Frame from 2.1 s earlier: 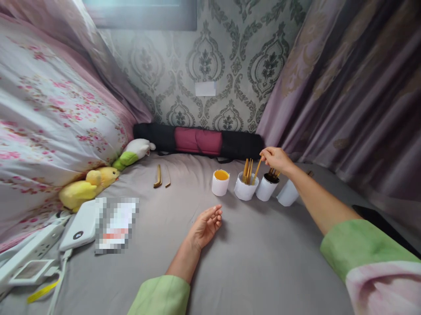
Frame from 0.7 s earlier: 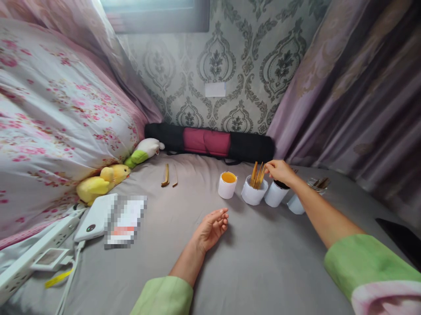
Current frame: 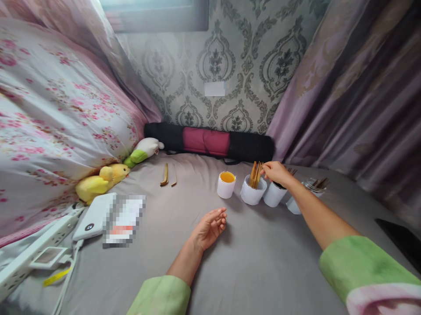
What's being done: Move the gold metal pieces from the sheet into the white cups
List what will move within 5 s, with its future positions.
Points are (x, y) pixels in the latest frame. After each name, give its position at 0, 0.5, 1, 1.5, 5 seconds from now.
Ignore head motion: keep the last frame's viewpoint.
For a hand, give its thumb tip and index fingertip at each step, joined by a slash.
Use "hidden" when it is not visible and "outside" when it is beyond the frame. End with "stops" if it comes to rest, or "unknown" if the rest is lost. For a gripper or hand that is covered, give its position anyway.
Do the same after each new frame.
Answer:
left hand: (222, 211)/(225, 210) (220, 210)/(224, 210) (222, 211)/(225, 211) (210, 201)/(211, 200) unknown
right hand: (262, 168)/(260, 172) (267, 163)/(264, 166) (240, 197)/(237, 204) (238, 206)/(234, 212) (237, 208)/(233, 215)

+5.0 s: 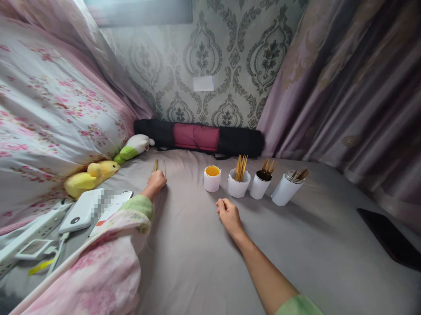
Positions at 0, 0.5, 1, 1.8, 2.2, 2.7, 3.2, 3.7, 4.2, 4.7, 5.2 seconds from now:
thin gold metal utensil: hidden hidden hidden (171, 172) (174, 177) (180, 181) (184, 183) (189, 182) (205, 180) (217, 194) (221, 194)
right hand: (220, 200)/(217, 207) (220, 200)/(216, 206) (220, 200)/(217, 207) (219, 200)/(217, 206) (219, 200)/(216, 206) (219, 200)/(216, 206) (219, 200)/(216, 206) (219, 199)/(217, 205) (221, 199)/(216, 202) (221, 197)/(218, 195) (220, 197)/(218, 198)

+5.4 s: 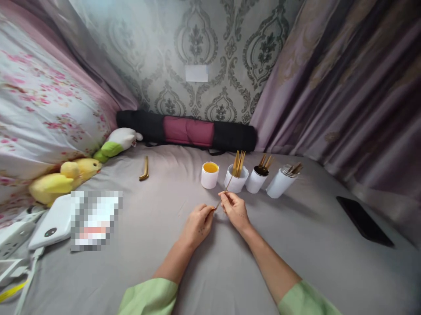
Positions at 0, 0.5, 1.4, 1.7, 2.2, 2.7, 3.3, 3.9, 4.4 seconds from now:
thin gold metal utensil: (224, 192) (225, 193) (227, 194) (228, 196) (229, 199) (232, 198) (233, 198) (249, 179) (261, 159)
left hand: (213, 212)/(218, 211) (216, 215)/(219, 211) (221, 219)/(222, 210) (221, 222)/(224, 214) (222, 224)/(224, 215) (222, 225)/(225, 216) (222, 224)/(223, 216) (212, 211)/(216, 207) (210, 209)/(214, 206)
right hand: (222, 195)/(219, 196) (223, 195)/(219, 196) (227, 195)/(223, 199) (227, 197)/(223, 200) (236, 187)/(230, 189) (244, 175)/(239, 177) (247, 174)/(245, 179) (272, 156)/(269, 162) (282, 140)/(276, 144)

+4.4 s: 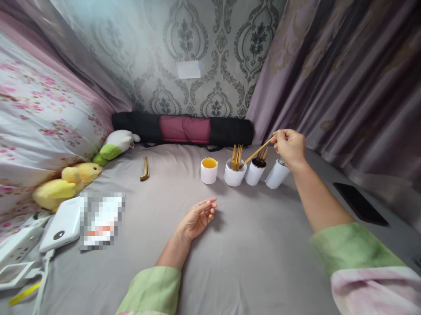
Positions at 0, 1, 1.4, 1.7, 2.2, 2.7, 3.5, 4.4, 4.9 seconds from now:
thin gold metal utensil: (257, 151) (242, 158) (242, 159) (241, 158) hidden hidden hidden hidden hidden
left hand: (211, 203)/(215, 200) (212, 203)/(215, 199) (212, 203)/(215, 200) (211, 202)/(214, 199) (211, 202)/(214, 200) (211, 203)/(214, 200) (210, 199)/(212, 198) (150, 177)/(150, 177) (140, 175)/(141, 174)
right hand: (277, 131)/(271, 135) (248, 145)/(244, 149) (246, 146)/(243, 151) (245, 147)/(242, 150) (248, 148)/(243, 152) (240, 165)/(234, 174) (219, 190)/(216, 197) stops

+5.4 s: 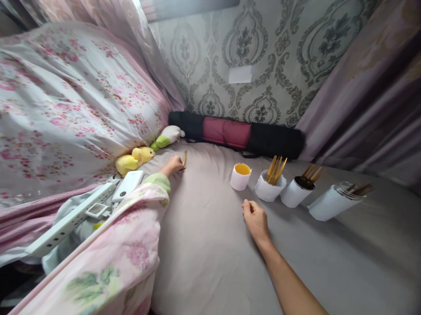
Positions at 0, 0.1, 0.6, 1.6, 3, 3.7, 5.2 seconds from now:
thin gold metal utensil: hidden hidden hidden hidden (187, 160) (198, 167) (226, 178)

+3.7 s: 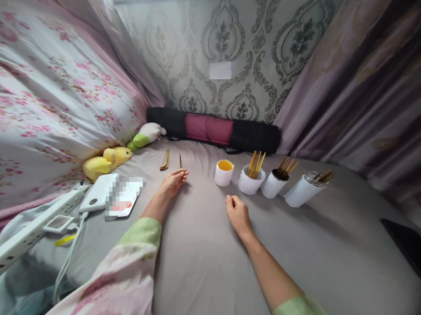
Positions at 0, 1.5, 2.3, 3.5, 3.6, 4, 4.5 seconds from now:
thin gold metal utensil: (181, 165) (209, 175) (231, 189) stops
left hand: (185, 173)/(186, 170) (207, 199)/(212, 192) (210, 206)/(218, 199) (213, 199)/(216, 200) (213, 199)/(217, 201) (214, 201)/(219, 204) (218, 206)/(221, 206)
right hand: (229, 196)/(226, 205) (229, 196)/(225, 198) (229, 196)/(226, 192) (233, 193)/(229, 194) (233, 192)/(229, 194) (231, 193)/(228, 194) (229, 192)/(226, 194)

